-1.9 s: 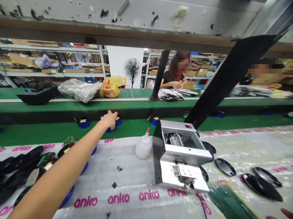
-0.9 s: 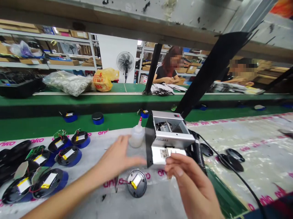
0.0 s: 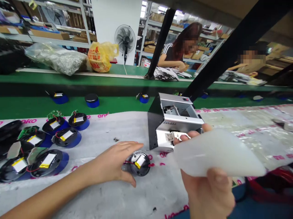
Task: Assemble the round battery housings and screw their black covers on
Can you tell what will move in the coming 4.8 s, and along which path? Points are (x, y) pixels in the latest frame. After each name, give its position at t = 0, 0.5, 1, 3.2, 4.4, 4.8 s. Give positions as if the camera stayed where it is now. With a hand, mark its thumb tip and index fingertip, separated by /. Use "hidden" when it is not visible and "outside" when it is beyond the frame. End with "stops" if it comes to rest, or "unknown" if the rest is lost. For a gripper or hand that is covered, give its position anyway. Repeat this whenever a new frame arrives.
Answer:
round blue battery housing: (140, 164) (140, 164) (139, 164) (141, 160) (129, 164) (129, 164)
white glue bottle with pink nozzle: (215, 155) (197, 158) (198, 158) (141, 115) stops
left hand: (137, 189)/(146, 147) (140, 183)/(148, 155) (139, 182)/(146, 155) (129, 162)/(133, 146) (123, 158)/(122, 155) (124, 159)/(123, 156)
right hand: (216, 163)/(208, 129) (187, 150)/(196, 140) (185, 150)/(194, 138) (160, 167)/(157, 147) (136, 164)/(129, 154) (136, 164)/(129, 154)

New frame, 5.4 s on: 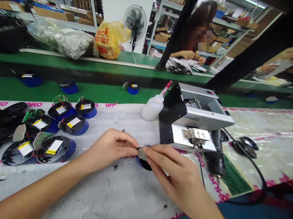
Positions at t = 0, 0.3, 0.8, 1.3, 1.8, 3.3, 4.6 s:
left hand: (140, 155)/(138, 150) (148, 158)/(147, 147) (150, 174)/(158, 149) (154, 155)/(154, 151) (148, 165)/(153, 148) (153, 155)/(154, 151) (153, 157)/(150, 152)
right hand: (151, 160)/(140, 150) (160, 158)/(145, 141) (159, 170)/(161, 155) (160, 175)/(161, 160) (148, 166)/(146, 156) (152, 163)/(150, 152) (154, 182)/(160, 158)

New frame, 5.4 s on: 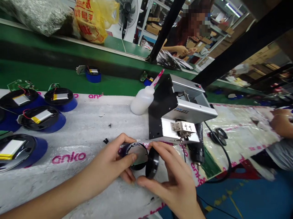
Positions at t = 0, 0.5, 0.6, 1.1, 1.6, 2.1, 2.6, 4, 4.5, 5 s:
black electric screwdriver: (197, 148) (197, 148) (197, 148) (197, 148) (201, 142) outside (274, 186) (280, 153) (271, 135) (261, 117)
round black cover: (152, 163) (133, 155) (133, 156) (133, 156) (140, 155) (142, 156) (140, 156) (143, 155) (142, 154) (142, 158)
left hand: (141, 153)/(137, 147) (129, 152)/(136, 146) (128, 153)/(137, 145) (134, 164)/(139, 147) (149, 153)/(137, 142) (150, 153)/(137, 143) (146, 154)/(141, 146) (148, 173)/(146, 150) (147, 173)/(145, 150) (149, 178)/(146, 149)
right hand: (139, 178)/(151, 144) (130, 166)/(136, 143) (128, 166)/(134, 145) (129, 163)/(134, 144) (201, 135)/(205, 138) unknown

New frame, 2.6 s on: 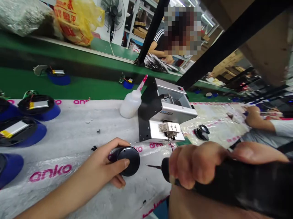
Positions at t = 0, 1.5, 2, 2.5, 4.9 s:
black electric screwdriver: (233, 178) (238, 151) hidden hidden hidden
left hand: (135, 159)/(131, 150) (138, 178)/(135, 154) (137, 178)/(135, 154) (139, 182)/(136, 153) unknown

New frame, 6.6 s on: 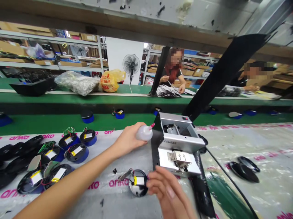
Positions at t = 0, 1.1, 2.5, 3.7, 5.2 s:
round blue battery housing: (138, 182) (138, 183) hidden (136, 185) (131, 189)
white glue bottle with pink nozzle: (144, 133) (190, 171) (136, 144) (134, 142) (134, 142)
left hand: (148, 142)/(149, 128) (137, 199)/(145, 175) (139, 153)/(136, 134) (122, 192)/(121, 194) (119, 172)/(119, 181)
right hand: (167, 179)/(159, 169) (177, 162)/(190, 151) (150, 139)/(129, 135) (136, 165)/(136, 175) (125, 185)/(119, 179)

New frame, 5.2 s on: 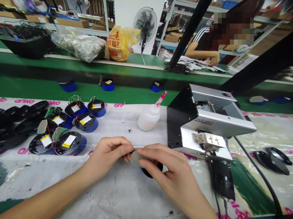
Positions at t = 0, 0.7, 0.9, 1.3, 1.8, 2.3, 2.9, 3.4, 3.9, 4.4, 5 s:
round blue battery housing: (150, 167) (151, 163) (152, 162) (152, 161) (154, 162) (153, 162) (152, 163) (152, 165) (156, 166) stops
left hand: (134, 147)/(134, 156) (146, 178)/(150, 141) (155, 181)/(160, 149) (158, 174)/(161, 149) (162, 165)/(163, 150) (161, 162)/(164, 154) (153, 180)/(158, 154) (154, 177)/(158, 157) (158, 168)/(162, 156) (160, 158)/(162, 155) (157, 170)/(161, 154)
right hand: (142, 161)/(136, 155) (160, 167)/(153, 151) (161, 172)/(160, 155) (166, 177)/(169, 162) (168, 176)/(169, 160) (167, 178)/(160, 158) (161, 175)/(153, 165) (160, 178)/(151, 168) (167, 175)/(152, 166) (172, 178)/(163, 169) (167, 175)/(158, 165)

